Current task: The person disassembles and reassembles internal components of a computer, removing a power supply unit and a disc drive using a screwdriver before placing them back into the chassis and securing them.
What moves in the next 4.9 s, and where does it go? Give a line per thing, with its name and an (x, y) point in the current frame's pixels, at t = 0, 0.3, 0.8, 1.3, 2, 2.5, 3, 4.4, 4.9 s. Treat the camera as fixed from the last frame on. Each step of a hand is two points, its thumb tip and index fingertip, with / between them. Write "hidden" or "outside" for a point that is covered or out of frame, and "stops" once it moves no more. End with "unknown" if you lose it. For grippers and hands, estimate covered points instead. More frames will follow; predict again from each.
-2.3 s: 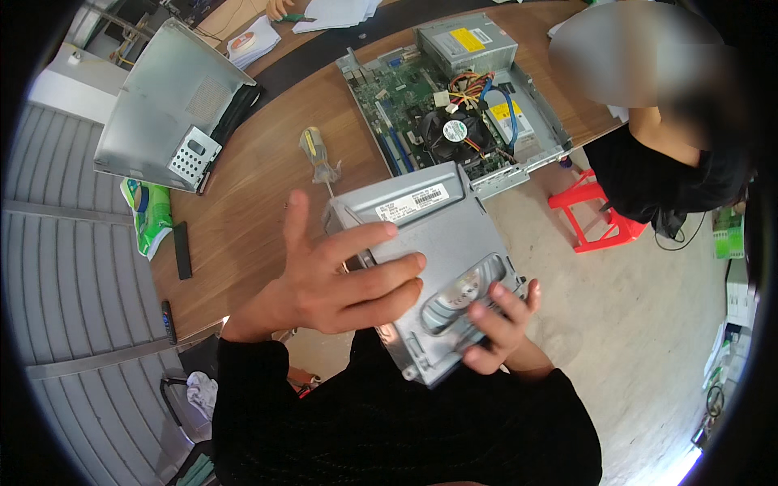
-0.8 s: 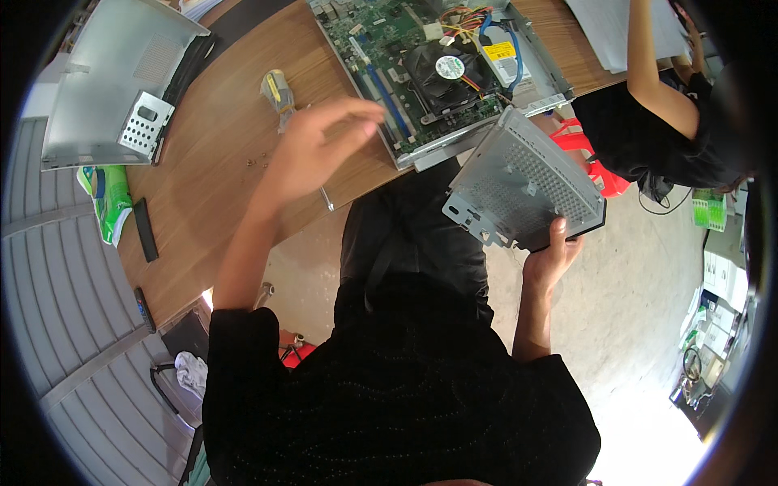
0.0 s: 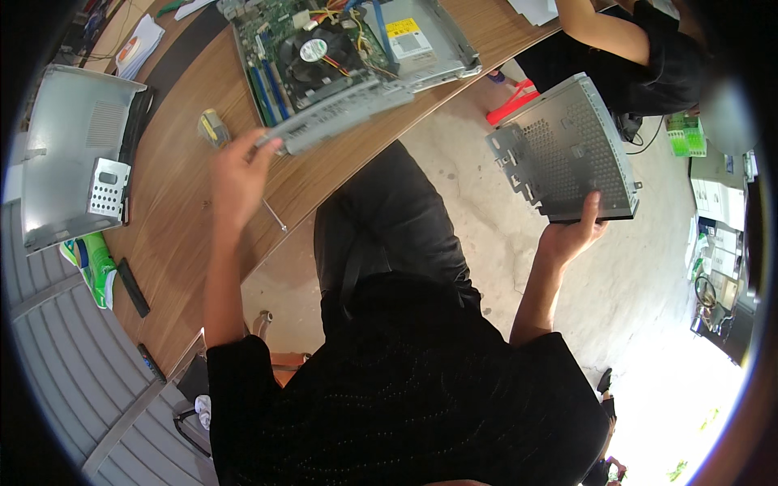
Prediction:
disc drive in perforated metal cage: (569, 152) (545, 147) (537, 140) (542, 157) (430, 198) (554, 66) (556, 52) (338, 38) (374, 49)
open computer chassis with motherboard: (340, 58) (343, 58) (346, 55) (362, 41) (385, 32) (363, 49) (369, 63) (346, 56) (346, 56)
left hand: (281, 143)/(277, 135) (277, 140)/(265, 115) (301, 136)/(291, 110) (404, 117)/(381, 124) (263, 19)/(263, 25) (298, 127)/(298, 126) (394, 163)/(392, 145) (423, 98)/(298, 37) (394, 126)/(398, 81)
right hand: (593, 191)/(600, 177) (573, 184)/(583, 170) (569, 181)/(581, 163) (569, 189)/(580, 177) (456, 217)/(485, 170) (586, 92)/(617, 85) (632, 105)/(606, 73) (323, 43)/outside (508, 26)/outside

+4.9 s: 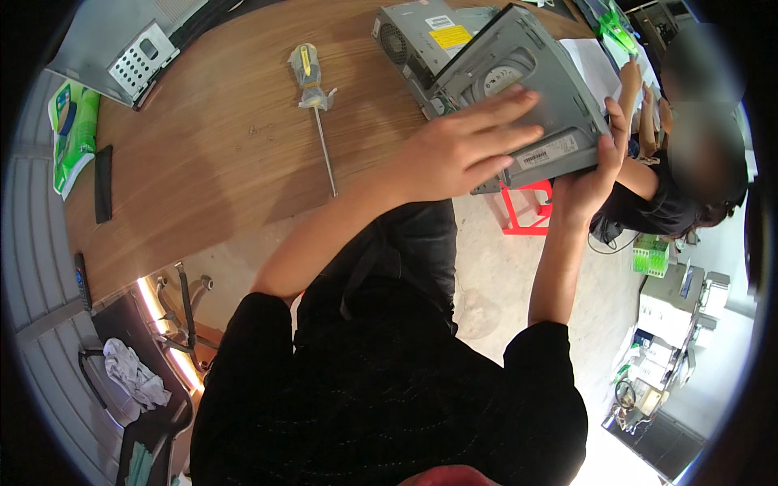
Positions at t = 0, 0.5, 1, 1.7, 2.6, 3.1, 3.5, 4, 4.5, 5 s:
disc drive in perforated metal cage: (520, 97) (541, 110) (564, 116) (598, 152) (574, 238) (550, 211) (535, 211) (552, 184) (565, 126) (557, 151)
left hand: (506, 156)/(536, 130) (419, 108)/(424, 94) (408, 111)/(411, 94) (555, 130)/(543, 118) (548, 238)/(576, 221) (479, 221)/(496, 206) (467, 205)/(482, 193) (517, 226)/(521, 164) (594, 77)/(590, 41) (627, 148)/(623, 110)
right hand: (607, 136)/(608, 100) (630, 138)/(623, 98) (654, 163)/(639, 120) (644, 245)/(641, 198) (561, 270)/(558, 231) (558, 251)/(546, 225) (554, 248)/(539, 228) (561, 233)/(547, 204) (566, 215)/(550, 192) (625, 123)/(597, 97)

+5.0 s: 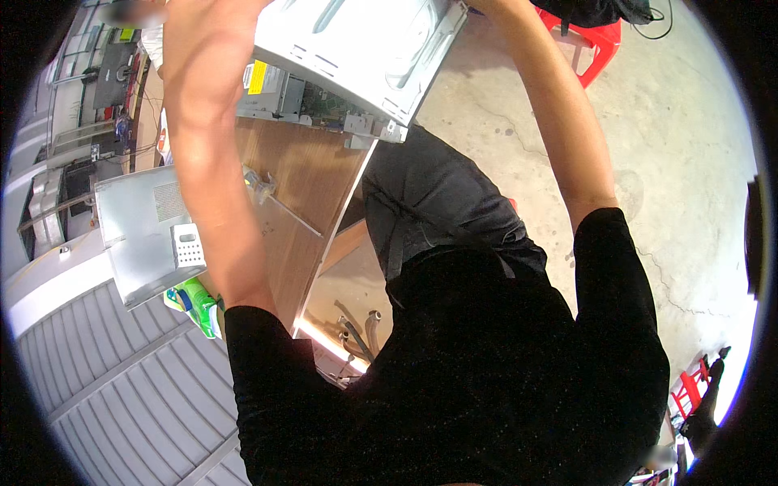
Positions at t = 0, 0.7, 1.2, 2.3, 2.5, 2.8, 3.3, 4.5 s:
disc drive in perforated metal cage: (359, 55) (351, 60) (355, 59) (371, 98) (441, 108) (539, 120) (584, 112) (579, 131)
open computer chassis with motherboard: (316, 107) (316, 107) (316, 107) (316, 107) (316, 107) (316, 107) (315, 49) (293, 53)
left hand: outside (320, 28)/outside (319, 33)/(291, 7) (380, 190)/(300, 136) (429, 210)/(346, 120) (428, 172)/(372, 91) (397, 140)/(390, 134) (345, 92)/(350, 71)
right hand: outside outside outside (410, 89)/outside (530, 106)/(478, 1) (621, 103)/(584, 58) (630, 86)/(586, 42) (633, 105)/(585, 61)

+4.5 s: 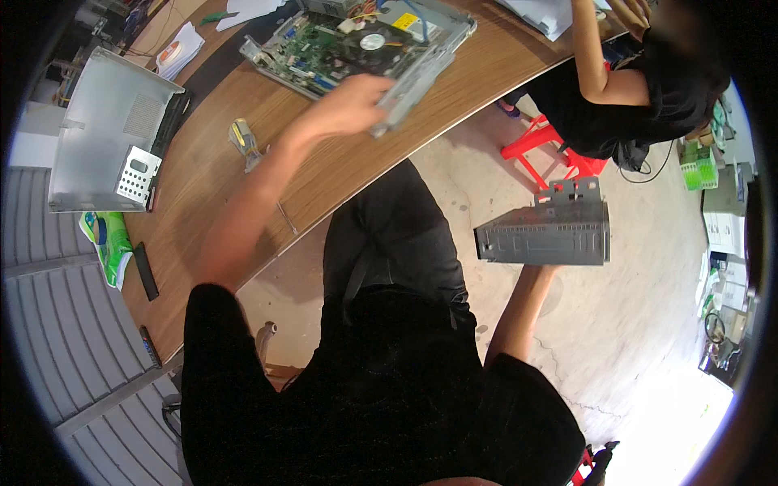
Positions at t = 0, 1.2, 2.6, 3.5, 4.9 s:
disc drive in perforated metal cage: (547, 231) (408, 82) (402, 69) (423, 38) (529, 65)
open computer chassis with motherboard: (362, 51) (346, 100) (346, 100) (346, 100) (346, 76)
left hand: (383, 112)/(394, 97) (352, 120)/(348, 72) (379, 86)/(363, 48) (429, 5)/outside (330, 129)/(312, 143)
right hand: (598, 226)/(577, 184) (483, 15)/(464, 18) (489, 13)/outside unknown

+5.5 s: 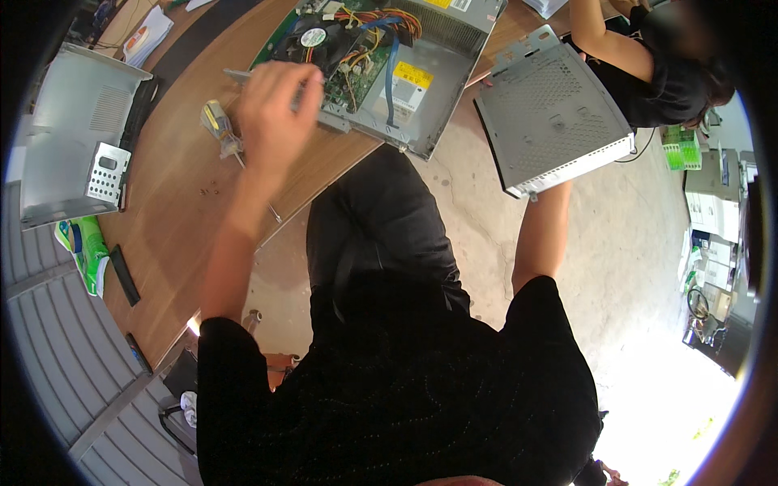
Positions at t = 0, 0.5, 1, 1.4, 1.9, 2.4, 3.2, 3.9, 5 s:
disc drive in perforated metal cage: (551, 117) (552, 133) (533, 89) (521, 87) (534, 104) (526, 187) (487, 216) (497, 189) (393, 70)
open computer chassis with motherboard: (371, 58) (365, 83) stops
left hand: (329, 79)/(322, 77) (496, 236)/(509, 203) (433, 182)/(439, 165) (422, 189)/(428, 176) (420, 191)/(426, 179) (467, 236)/(466, 197) (449, 243)/(453, 206) (457, 259)/(465, 218) (335, 61)/(319, 45)
right hand: (597, 53)/(541, 40) (606, 99)/(557, 78) (629, 51)/(589, 28) (609, 23)/(571, 18) (608, 55)/(580, 50) (593, 116)/(574, 109) (555, 126)/(525, 141) (532, 116)/(495, 115) (463, 127)/(457, 118)

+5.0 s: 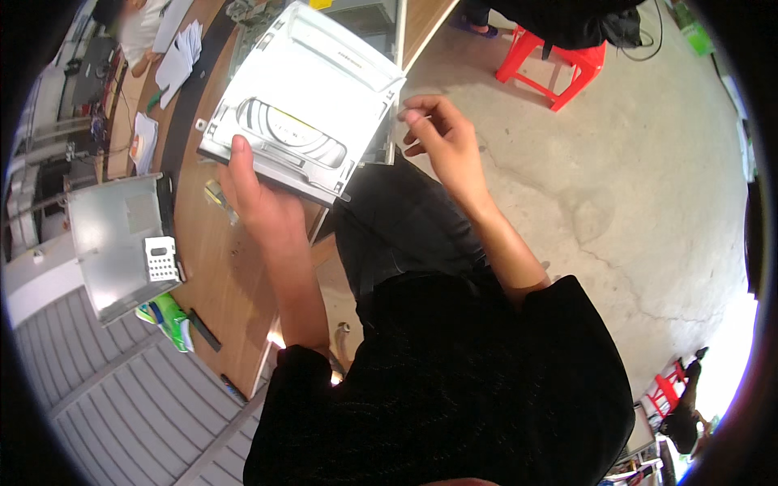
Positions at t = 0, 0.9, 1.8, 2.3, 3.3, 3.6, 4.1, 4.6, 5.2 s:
disc drive in perforated metal cage: (304, 103) (332, 84) (459, 89) (469, 91) (444, 89) (448, 82) (446, 80) (442, 64) (471, 64)
left hand: (239, 140)/(236, 122) (307, 125)/(270, 105) (522, 167)/(502, 120) (514, 180)/(477, 120) (467, 157)/(409, 113) (467, 151)/(409, 107) (459, 155)/(402, 110) (484, 155)/(398, 83) (392, 210)/(385, 198)
right hand: (411, 112)/(408, 102) (398, 115)/(403, 89) (484, 89)/(489, 59) (493, 60)/(502, 30) outside outside outside (470, 124)/(479, 82) (461, 152)/(479, 103)

